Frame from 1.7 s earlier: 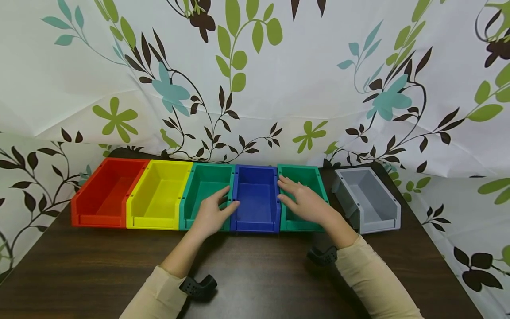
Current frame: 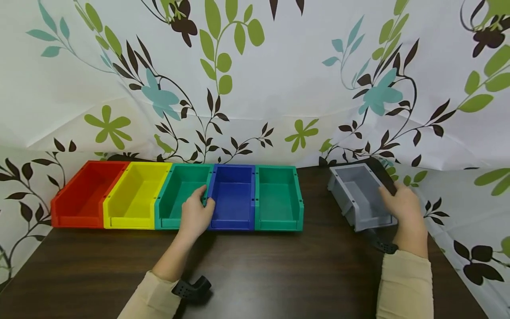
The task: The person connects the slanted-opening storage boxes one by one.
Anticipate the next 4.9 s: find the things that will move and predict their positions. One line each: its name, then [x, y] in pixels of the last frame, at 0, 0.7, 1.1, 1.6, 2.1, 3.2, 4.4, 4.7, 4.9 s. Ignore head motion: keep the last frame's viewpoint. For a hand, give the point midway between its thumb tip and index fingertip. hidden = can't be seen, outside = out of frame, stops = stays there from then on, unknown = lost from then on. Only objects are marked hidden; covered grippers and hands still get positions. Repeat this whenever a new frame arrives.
gray storage box: [362, 197] [338, 194] [333, 193] [331, 188] [332, 188] [328, 190] stops
left hand: [204, 193] [255, 189] stops
right hand: [392, 185] [357, 192] [350, 187] [351, 182] [351, 181] [345, 180] [305, 181] stops

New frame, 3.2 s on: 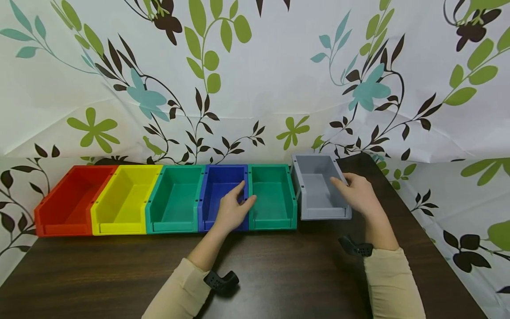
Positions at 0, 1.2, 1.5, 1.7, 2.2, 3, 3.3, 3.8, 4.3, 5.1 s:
right hand: [337, 176] [298, 179] [296, 178] [295, 180] [294, 182] [292, 184] [292, 182] [292, 180] [291, 181] [286, 184]

